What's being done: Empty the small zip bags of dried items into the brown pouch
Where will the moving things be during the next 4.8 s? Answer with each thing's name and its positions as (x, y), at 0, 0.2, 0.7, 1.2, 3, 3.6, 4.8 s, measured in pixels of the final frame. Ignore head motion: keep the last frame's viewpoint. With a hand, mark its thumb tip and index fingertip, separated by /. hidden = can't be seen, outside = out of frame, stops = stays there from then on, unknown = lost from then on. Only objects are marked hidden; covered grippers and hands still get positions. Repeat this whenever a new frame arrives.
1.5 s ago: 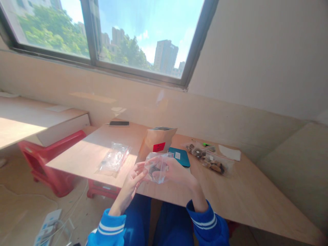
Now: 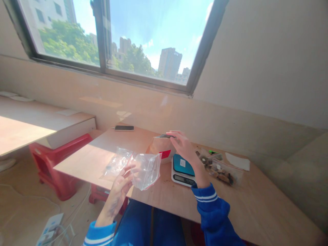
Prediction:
clear zip bag: (146, 170) (153, 180) (158, 175) (161, 175) (122, 166) stops
clear zip bag: (225, 175) (225, 175) (225, 175) (225, 175) (229, 176) (171, 183) (189, 190)
left hand: (134, 174)/(134, 166) (142, 179)/(142, 168) (143, 181)/(143, 169) (137, 182)/(139, 173) (133, 164)/(133, 160) (176, 185)/(174, 195) (169, 191)/(176, 186)
right hand: (171, 138)/(165, 135) (160, 150)/(158, 158) (164, 156)/(164, 154) (171, 155)/(169, 152) (233, 170)/(231, 170) (178, 189)/(176, 191) (206, 182)/(205, 183)

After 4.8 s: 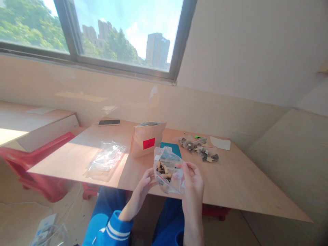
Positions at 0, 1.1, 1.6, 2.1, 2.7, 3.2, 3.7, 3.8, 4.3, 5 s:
clear zip bag: (169, 172) (161, 172) (159, 172) (147, 161) (136, 159) (133, 158) (139, 155) (141, 155) (140, 158) (127, 150)
handful of dried pieces: hidden hidden (158, 176) (168, 144) (151, 123) hidden hidden hidden hidden hidden
handful of dried pieces: hidden hidden hidden hidden (137, 166) (135, 163) (137, 164) (136, 163) (139, 161) (155, 136)
left hand: (152, 176)/(159, 170) (155, 176)/(156, 172) (154, 172)/(155, 168) (141, 165)/(144, 161) (128, 162)/(129, 156) (122, 164)/(133, 157) (135, 170)/(136, 157) (137, 169)/(137, 157) (136, 167)/(137, 160) (123, 163)/(121, 154)
right hand: (184, 162)/(184, 164) (157, 173)/(159, 162) (158, 170)/(161, 161) (166, 147)/(170, 138) (150, 126)/(145, 121) (151, 127)/(146, 129) unknown

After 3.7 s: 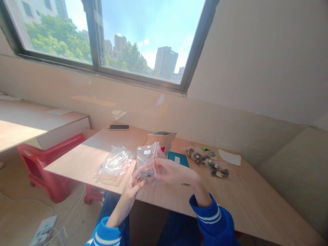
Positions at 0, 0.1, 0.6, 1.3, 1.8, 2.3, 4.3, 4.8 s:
clear zip bag: (151, 163) (152, 164) (152, 167) (139, 158) (132, 156) (134, 157) (120, 161) (120, 161)
clear zip bag: (219, 170) (219, 170) (219, 170) (219, 170) (219, 170) (219, 170) (215, 166) (184, 190)
handful of dried pieces: (147, 172) (148, 172) (150, 170) (167, 146) (160, 129) hidden hidden hidden
left hand: (145, 179)/(146, 165) (148, 178)/(147, 165) (147, 176)/(147, 169) (135, 171)/(132, 161) (129, 169)/(126, 159) (129, 169)/(127, 160) (111, 161)/(111, 158) (169, 182)/(172, 175)

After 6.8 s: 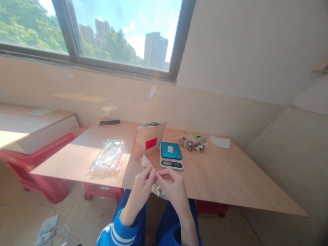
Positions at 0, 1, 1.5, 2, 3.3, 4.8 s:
clear zip bag: (154, 178) (170, 173) (164, 172) (159, 173) (154, 174) (139, 162)
handful of dried pieces: hidden hidden hidden hidden (153, 172) (151, 125)
left hand: (155, 170)/(154, 180) (146, 168)/(150, 178) (155, 168)/(159, 165) (155, 169)/(158, 169) (145, 163)/(149, 164) (128, 164)/(129, 155)
right hand: (156, 173)/(155, 177) (186, 163)/(187, 165) (179, 165)/(184, 162) (164, 174)/(163, 164) (159, 167)/(160, 163) (155, 124)/(150, 120)

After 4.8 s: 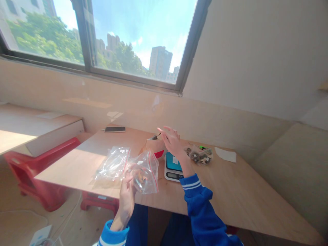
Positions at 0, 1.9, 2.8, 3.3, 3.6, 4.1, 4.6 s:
clear zip bag: (144, 173) (156, 176) (147, 166) (145, 166) stops
handful of dried pieces: (140, 180) (152, 178) (162, 160) (166, 150) (167, 129) hidden hidden
left hand: (133, 175)/(134, 165) (149, 179)/(146, 168) (137, 172)/(136, 170) (133, 175)/(131, 171) (132, 173)/(131, 169) (132, 174)/(130, 170) (135, 175)/(131, 170)
right hand: (162, 135)/(157, 130) (152, 178)/(150, 174) (162, 160)/(164, 156) (168, 148)/(170, 145) (166, 130)/(169, 126) (161, 140)/(155, 140) (158, 156)/(155, 158)

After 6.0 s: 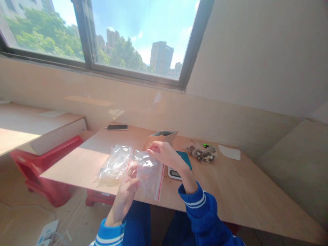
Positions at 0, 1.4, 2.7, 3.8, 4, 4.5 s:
clear zip bag: (148, 174) (120, 162) stops
clear zip bag: (204, 155) (219, 166) (158, 177) (175, 178) (180, 182) (166, 176)
left hand: (140, 176)/(138, 165) (112, 165)/(112, 157) (169, 179)/(168, 190) (166, 184)/(161, 201) (157, 179)/(162, 191) (155, 173)/(158, 171)
right hand: (148, 149)/(148, 153) (226, 163)/(234, 163) (170, 187)/(167, 183) (191, 173)/(190, 177) (196, 173)/(192, 177) (184, 179)/(182, 172)

